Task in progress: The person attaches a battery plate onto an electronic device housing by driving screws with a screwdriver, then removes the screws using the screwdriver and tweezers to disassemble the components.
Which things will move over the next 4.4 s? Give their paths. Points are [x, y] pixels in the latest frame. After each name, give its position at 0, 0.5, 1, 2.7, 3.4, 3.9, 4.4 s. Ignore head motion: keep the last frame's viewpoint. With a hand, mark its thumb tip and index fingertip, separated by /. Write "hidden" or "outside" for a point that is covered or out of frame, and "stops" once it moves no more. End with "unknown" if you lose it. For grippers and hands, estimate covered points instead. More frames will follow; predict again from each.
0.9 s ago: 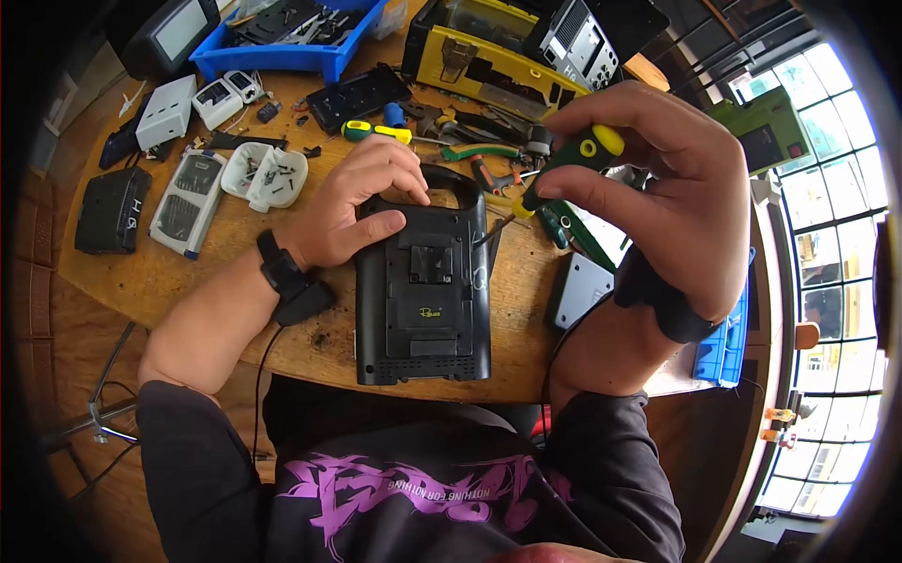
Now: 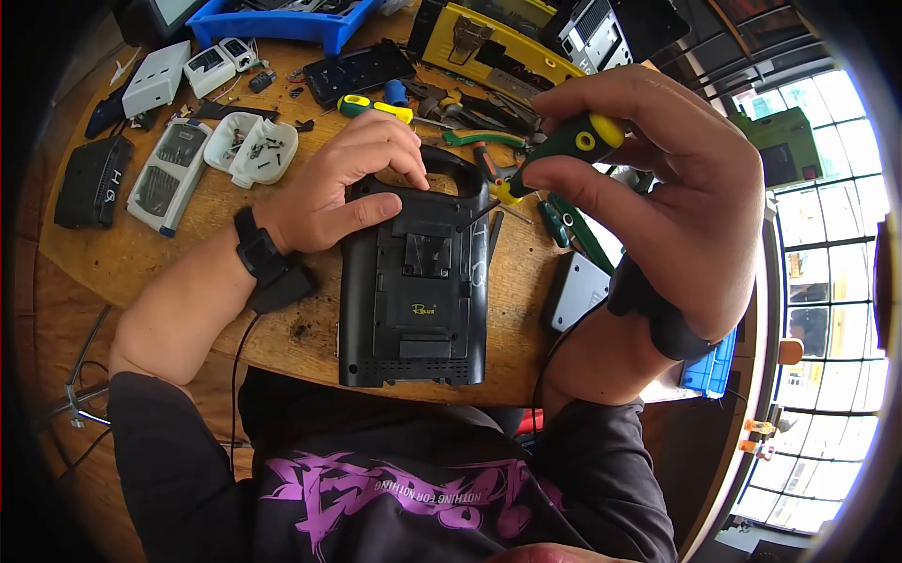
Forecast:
right hand: [545, 179]/[551, 106] [542, 174]/[547, 106] [546, 160]/[557, 128] [553, 152]/[539, 127] [572, 134]/[549, 122] [584, 168]/[542, 114] [542, 157]/[546, 125]

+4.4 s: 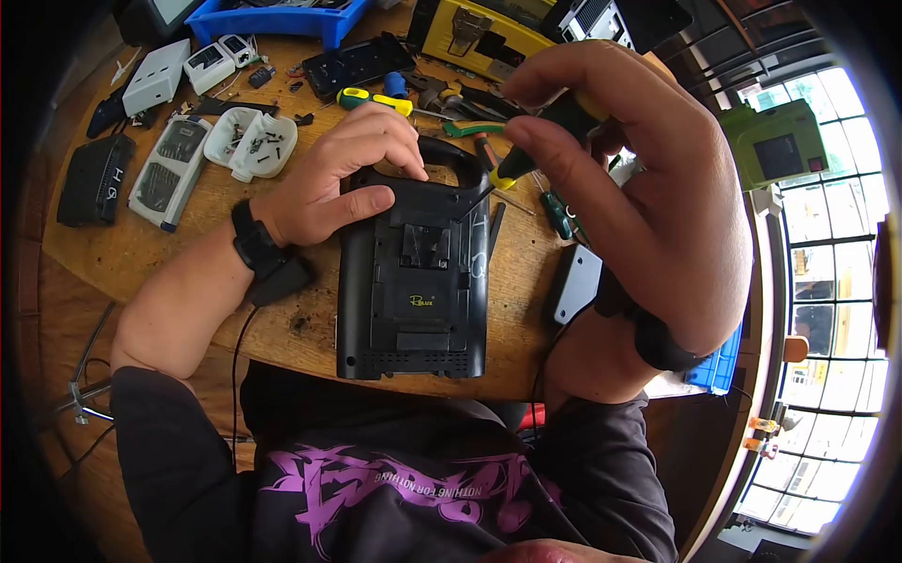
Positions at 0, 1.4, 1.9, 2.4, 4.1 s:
right hand: [537, 142]/[540, 110] [564, 132]/[558, 120] [569, 158]/[536, 103] [563, 143]/[542, 109] [537, 131]/[523, 89]

